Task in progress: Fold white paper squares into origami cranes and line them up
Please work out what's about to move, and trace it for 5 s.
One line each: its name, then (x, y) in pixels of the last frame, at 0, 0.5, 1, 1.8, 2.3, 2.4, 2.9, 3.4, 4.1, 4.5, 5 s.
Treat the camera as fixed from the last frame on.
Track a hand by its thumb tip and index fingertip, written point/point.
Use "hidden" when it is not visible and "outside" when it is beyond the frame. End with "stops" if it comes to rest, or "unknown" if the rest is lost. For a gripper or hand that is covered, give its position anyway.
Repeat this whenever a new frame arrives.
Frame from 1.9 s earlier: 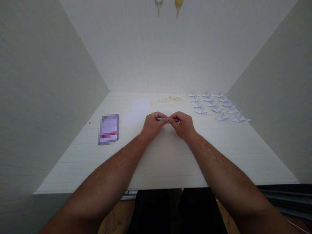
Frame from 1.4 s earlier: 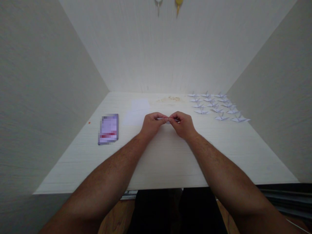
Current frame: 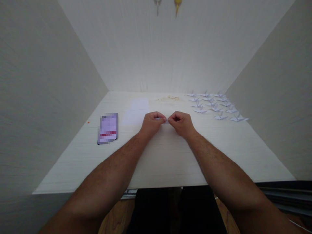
left hand: (166, 118)/(165, 119) (166, 117)/(162, 110) (168, 117)/(165, 113) (168, 118)/(165, 114) (168, 118)/(165, 114) (168, 118)/(165, 114) (169, 118)/(166, 114) (170, 119)/(166, 116) stops

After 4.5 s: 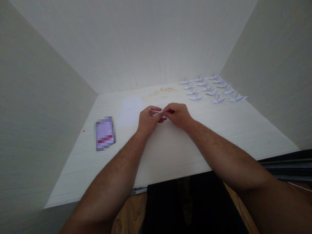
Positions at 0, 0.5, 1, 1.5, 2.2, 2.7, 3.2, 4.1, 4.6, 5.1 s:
partly folded white origami paper: (161, 114) (163, 115) (162, 115) (162, 115) (161, 114) (161, 114) (160, 114) (163, 116) (162, 112) (161, 107)
left hand: (164, 113)/(161, 111) (163, 111)/(159, 111) (162, 113)/(158, 111) (162, 113)/(159, 111) (161, 113)/(158, 109) (161, 113)/(156, 109) (162, 113)/(158, 110) (162, 114)/(158, 108) (157, 110)/(156, 105) (161, 111)/(163, 108)
right hand: (164, 112)/(163, 114) (165, 113)/(161, 114) (163, 113)/(162, 115) (164, 112)/(164, 113) (163, 112)/(164, 113) (163, 113)/(164, 115) (162, 114)/(165, 116) (162, 115)/(166, 116) (167, 107)/(165, 107) (162, 108)/(163, 108)

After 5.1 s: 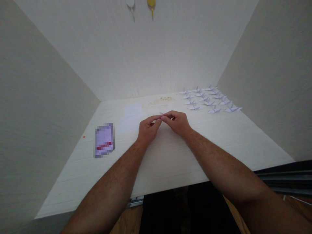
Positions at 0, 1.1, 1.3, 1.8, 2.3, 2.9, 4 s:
left hand: (161, 120)/(163, 117) (163, 123)/(163, 126) (162, 124)/(162, 126) (161, 123)/(162, 125) (161, 121)/(162, 122) stops

